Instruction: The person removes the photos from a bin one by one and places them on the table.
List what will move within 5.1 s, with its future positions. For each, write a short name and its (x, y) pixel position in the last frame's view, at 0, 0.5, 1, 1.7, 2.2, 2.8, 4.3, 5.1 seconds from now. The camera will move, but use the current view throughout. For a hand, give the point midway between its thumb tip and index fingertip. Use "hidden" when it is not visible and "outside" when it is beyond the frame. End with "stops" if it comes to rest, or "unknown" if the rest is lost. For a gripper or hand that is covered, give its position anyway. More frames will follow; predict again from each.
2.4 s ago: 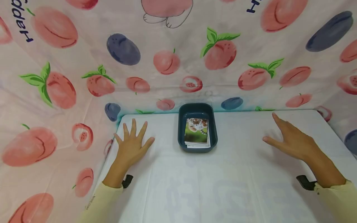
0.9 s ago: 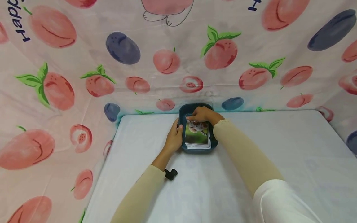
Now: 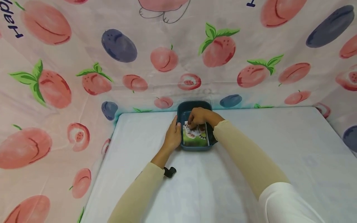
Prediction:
tiger photo with green background: (195, 134) (195, 134) (196, 134) (197, 126) (226, 118) (230, 125) stops
right hand: (190, 126) (191, 126) (194, 126) (200, 115) (227, 107) (230, 115) (225, 108) (191, 117)

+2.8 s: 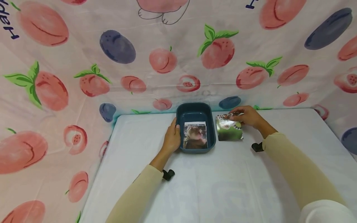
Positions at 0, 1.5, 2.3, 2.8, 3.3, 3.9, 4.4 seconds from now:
right hand: (230, 116) (224, 109) (190, 119) (188, 125) (188, 127) (191, 126) (191, 126)

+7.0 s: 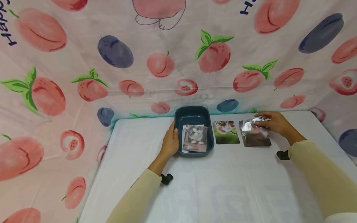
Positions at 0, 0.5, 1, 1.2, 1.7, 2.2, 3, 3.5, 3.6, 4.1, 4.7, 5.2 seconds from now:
right hand: (255, 120) (251, 121) (250, 121) (251, 121) (249, 118) (216, 112) (188, 123) (187, 128) (188, 128) (188, 129) (189, 131) (194, 125)

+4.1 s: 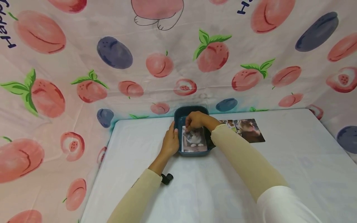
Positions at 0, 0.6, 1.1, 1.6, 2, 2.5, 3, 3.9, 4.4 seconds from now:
gray and white kitten photo: (195, 138) (193, 138) (193, 135) (212, 132) (235, 148) (234, 159) stops
right hand: (188, 129) (189, 130) (193, 124) (213, 121) (235, 135) (233, 147) (234, 148) (234, 147) (210, 123)

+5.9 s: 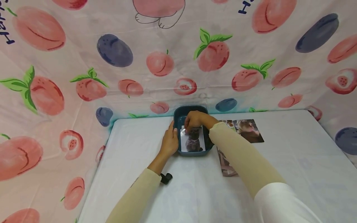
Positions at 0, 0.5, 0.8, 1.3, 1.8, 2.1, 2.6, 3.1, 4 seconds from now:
dark gray cat photo: (193, 139) (193, 139) (193, 138) (207, 123) (254, 144) (268, 158) (264, 158) stops
right hand: (186, 130) (189, 128) (191, 127) (209, 110) (252, 128) (264, 142) (259, 144) (259, 145) (229, 131)

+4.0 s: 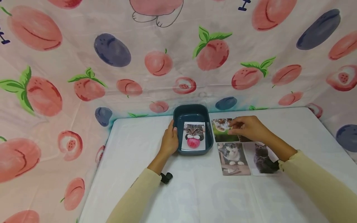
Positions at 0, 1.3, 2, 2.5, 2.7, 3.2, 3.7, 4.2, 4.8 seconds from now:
photo of tabby cat with pink ball: (194, 136) (194, 136) (193, 138) (193, 138) (193, 138) (200, 128) (238, 125) (281, 141) (291, 158)
right hand: (229, 130) (189, 128) (186, 129) (187, 130) (188, 128) (197, 117) (235, 111) (274, 126) (283, 144)

